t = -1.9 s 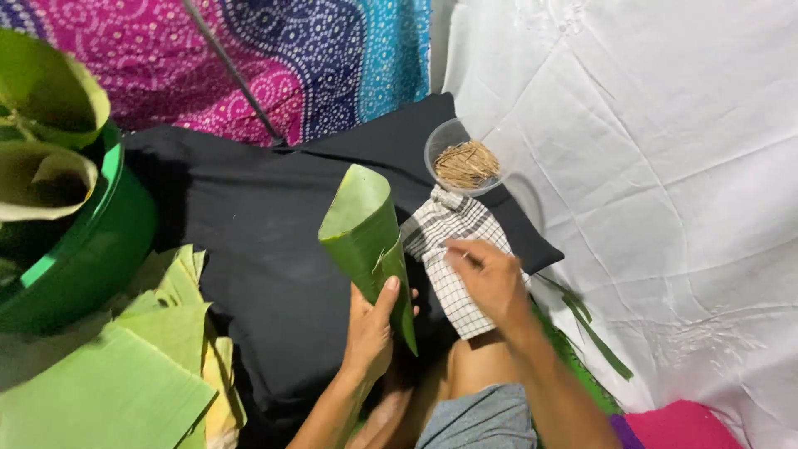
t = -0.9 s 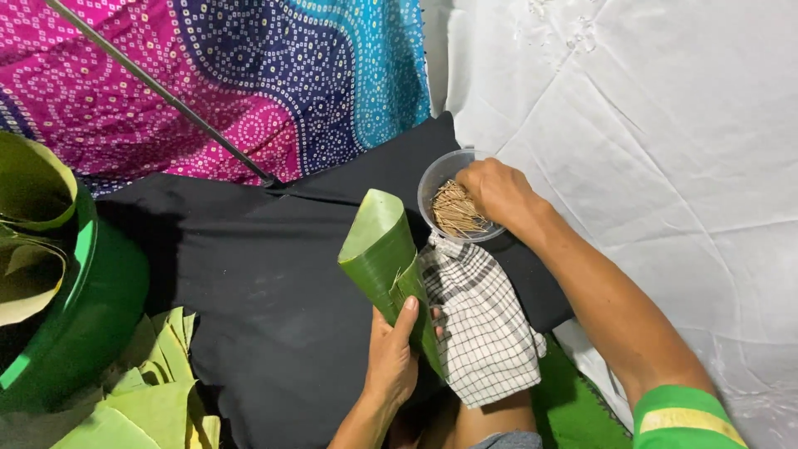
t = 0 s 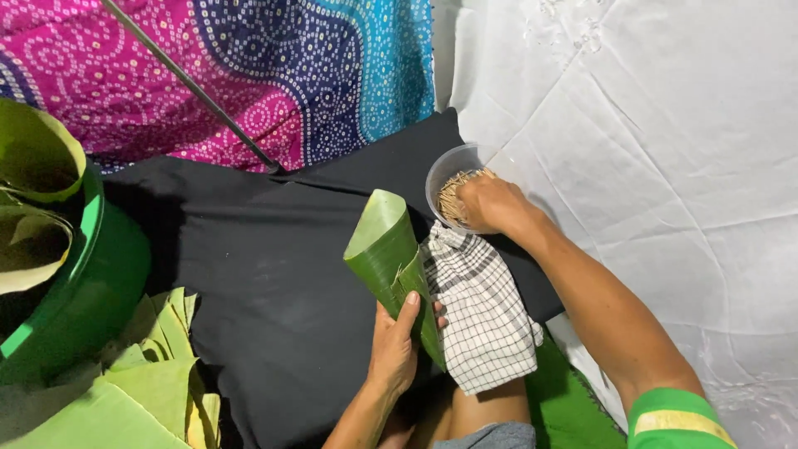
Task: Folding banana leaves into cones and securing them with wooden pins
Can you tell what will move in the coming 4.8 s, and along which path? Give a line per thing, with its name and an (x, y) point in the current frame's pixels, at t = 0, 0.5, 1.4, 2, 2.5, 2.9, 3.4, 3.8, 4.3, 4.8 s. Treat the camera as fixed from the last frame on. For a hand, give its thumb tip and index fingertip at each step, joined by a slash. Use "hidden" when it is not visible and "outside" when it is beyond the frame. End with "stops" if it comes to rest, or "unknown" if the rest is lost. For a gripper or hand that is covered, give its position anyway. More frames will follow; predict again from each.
banana leaf cone: (391, 264) (388, 263) (388, 268) (386, 268) (387, 269) (368, 277) (308, 328) (268, 383) (264, 397) (273, 378)
wooden pin: hidden hidden hidden hidden hidden hidden (363, 377) outside outside outside
left hand: (415, 297)/(413, 277) (409, 296)/(412, 279) (409, 300)/(410, 280) (407, 300)/(410, 281) (406, 303)/(412, 285) (382, 309)/(383, 295) (324, 375)/(319, 343) outside/(285, 410) outside/(279, 433) outside/(273, 415)
right hand: (476, 210)/(475, 209) (461, 216)/(462, 214) (457, 198)/(443, 201) (456, 203)/(444, 202) (449, 198)/(444, 196) (459, 204)/(459, 186) (368, 392)/(365, 375) outside outside outside

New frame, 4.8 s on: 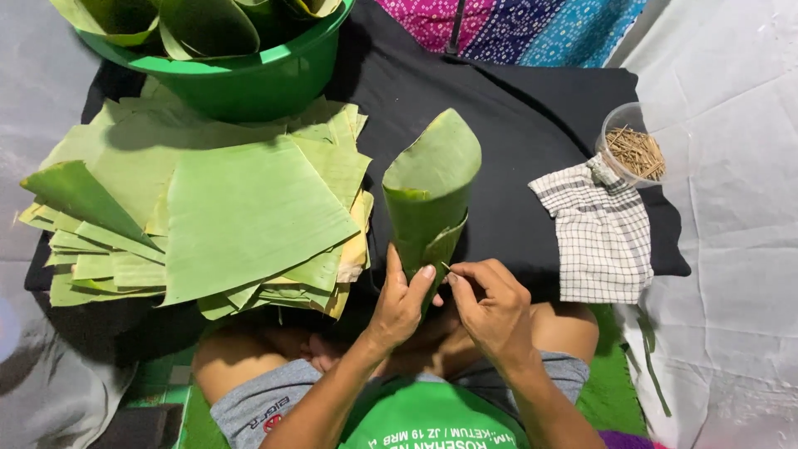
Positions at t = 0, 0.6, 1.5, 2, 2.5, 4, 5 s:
banana leaf cone: (430, 202) (440, 212) (425, 209) (428, 227) (408, 236) (410, 225) (410, 236)
wooden pin: (448, 267) (440, 283) (430, 306) (444, 318) (434, 328) hidden hidden
left hand: (430, 269)/(413, 232) (439, 282)/(401, 236) (432, 275)/(438, 246) (424, 263)/(403, 182) (418, 270)/(417, 247) (427, 274)/(428, 254) (428, 270)/(417, 247)
right hand: (454, 274)/(452, 272) (459, 280)/(455, 283) (439, 312)/(434, 310) (455, 321)/(451, 320) (446, 326)/(441, 325) (451, 275)/(447, 278) (461, 271)/(458, 265)

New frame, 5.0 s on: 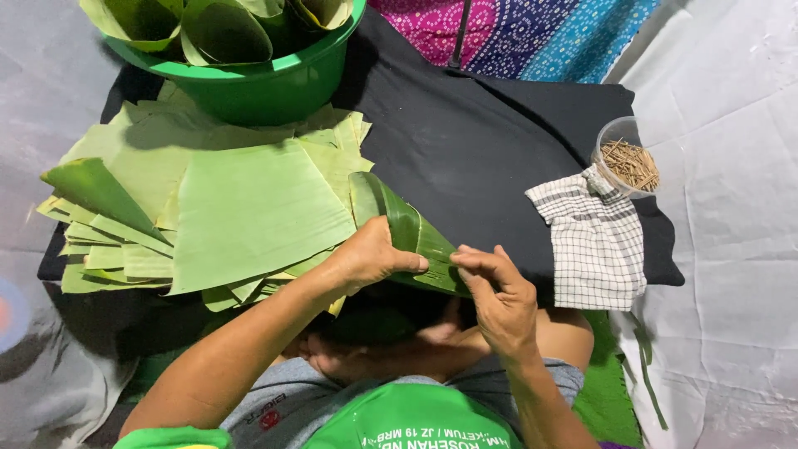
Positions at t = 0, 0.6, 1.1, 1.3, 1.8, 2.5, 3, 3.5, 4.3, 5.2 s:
banana leaf cone: (411, 234) (406, 233) (415, 240) (416, 242) (418, 243) (418, 241) (415, 241) (420, 234) (494, 283) (464, 309)
left hand: (428, 268)/(418, 246) (430, 274)/(423, 250) (430, 281)/(429, 248) (429, 282)/(430, 247) (427, 285)/(426, 250) (424, 281)/(427, 237) (426, 280)/(426, 230) (409, 246)/(411, 201) (444, 299)/(444, 241) (448, 290)/(433, 252)
right hand: (460, 268)/(457, 262) (443, 272)/(443, 273) (451, 277)/(454, 270) (451, 279)/(452, 271) (452, 279)/(453, 270) (454, 278)/(457, 274) (448, 286)/(448, 276) (431, 321)/(442, 259) (459, 314)/(462, 268) (476, 300)/(483, 252)

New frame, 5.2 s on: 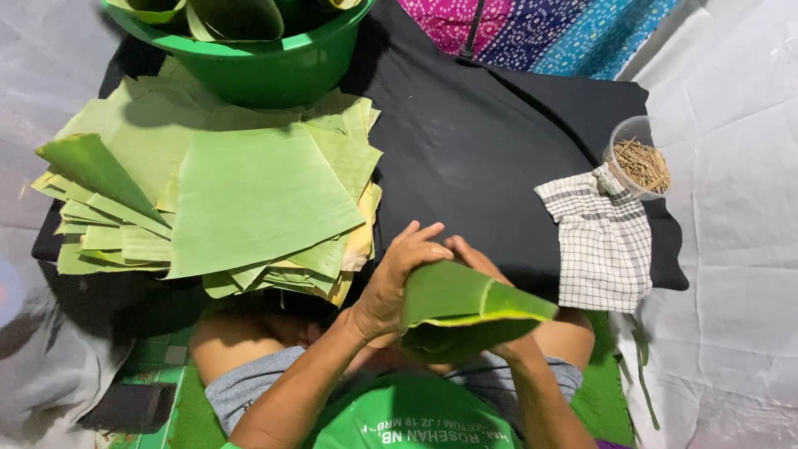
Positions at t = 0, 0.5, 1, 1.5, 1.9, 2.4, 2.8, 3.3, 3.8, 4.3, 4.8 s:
banana leaf cone: (468, 309) (473, 286) (460, 303) (471, 307) (436, 327) (450, 306) (434, 203) (418, 224) (422, 227) (424, 219) (402, 231)
left hand: (453, 290)/(440, 251) (441, 282)/(437, 252) (440, 290)/(444, 261) (429, 278)/(429, 264) (427, 271)/(430, 256) (430, 275)/(439, 248) (446, 290)/(446, 256) (391, 224)/(408, 213) (399, 211)/(401, 190) (418, 240)/(410, 206) (396, 261)/(388, 224)
right hand: (480, 301)/(490, 253) (465, 345)/(448, 318) (448, 343)/(446, 344) (556, 334)/(571, 286) (482, 361)/(481, 355) (491, 332)/(503, 297) (448, 313)/(472, 243) (440, 299)/(449, 246) (443, 300)/(451, 250) (446, 296)/(454, 249) (438, 291)/(440, 252)

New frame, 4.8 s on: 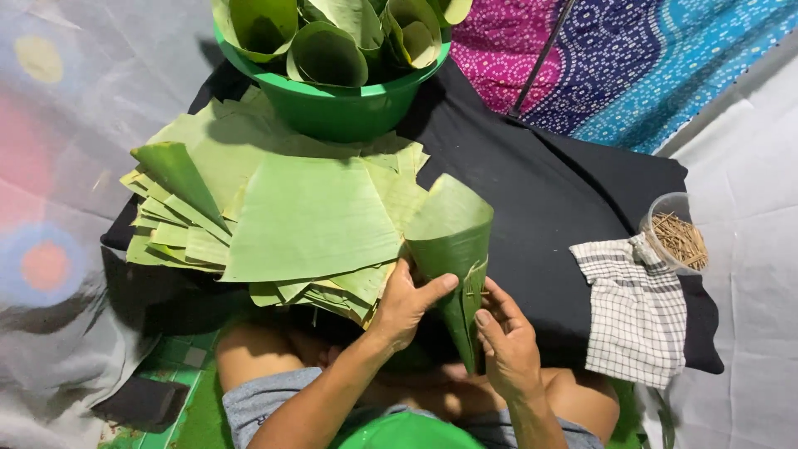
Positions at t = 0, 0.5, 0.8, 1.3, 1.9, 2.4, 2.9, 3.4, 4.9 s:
banana leaf cone: (453, 256) (458, 270) (453, 248) (477, 260) (401, 95) outside outside (336, 44) (329, 49)
wooden pin: (483, 298) (478, 302) (475, 282) hidden hidden hidden hidden hidden hidden
left hand: (449, 282)/(441, 247) (446, 291)/(414, 230) (443, 277)/(408, 219) (463, 301)/(459, 245) (372, 203)/(338, 106) (258, 7)/outside (296, 40)/outside (305, 69)/(273, 20) (238, 185)/(229, 161)
right hand: (479, 318)/(482, 282) (485, 315)/(486, 276) (481, 315)/(483, 274) (494, 313)/(493, 270) (431, 189)/(427, 143) (339, 41)/(336, 1) (345, 58)/outside (373, 118)/(380, 73) (354, 212)/(368, 181)

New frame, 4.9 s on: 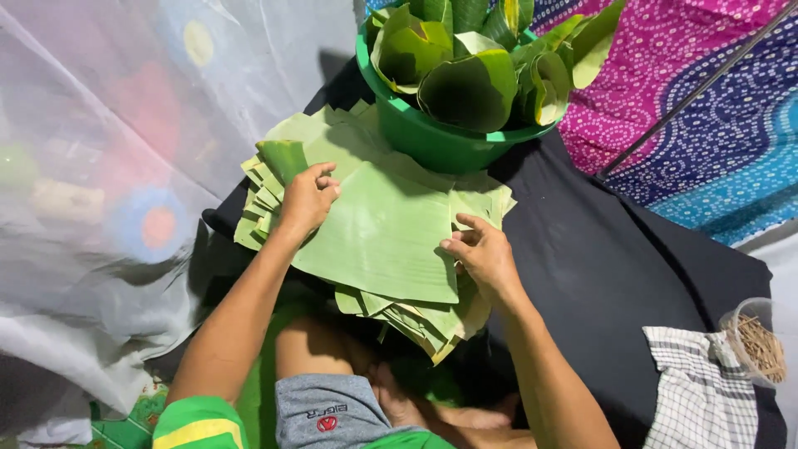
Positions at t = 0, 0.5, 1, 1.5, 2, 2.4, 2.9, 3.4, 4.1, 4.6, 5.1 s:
pale green banana leaf sheet: (384, 234) (439, 242) (516, 287) (610, 311) (587, 311) (584, 299) (589, 307) (520, 293) hidden hidden hidden
stack of banana leaves: (368, 224) (368, 224) (368, 224) (368, 224) (368, 224) (368, 224) (382, 221) (379, 206) (380, 215) stops
left hand: (337, 192)/(333, 168) (366, 242)/(356, 196) (449, 277)/(423, 233) (557, 246)/(564, 196) (521, 304)/(520, 252) (457, 351)/(480, 273) (441, 292)/(459, 264) (424, 233)/(446, 202) (457, 324)/(436, 260) (371, 220)/(358, 190) (343, 226)/(335, 189)
right hand: (443, 244)/(459, 217) (503, 263)/(514, 246) (558, 321)/(568, 310) (604, 371)/(614, 367) (606, 377)/(612, 364) (597, 367)/(605, 360) (612, 374)/(619, 365) (578, 346)/(578, 328) (505, 265)/(510, 256) (447, 249)/(467, 223) (461, 240)/(488, 211)

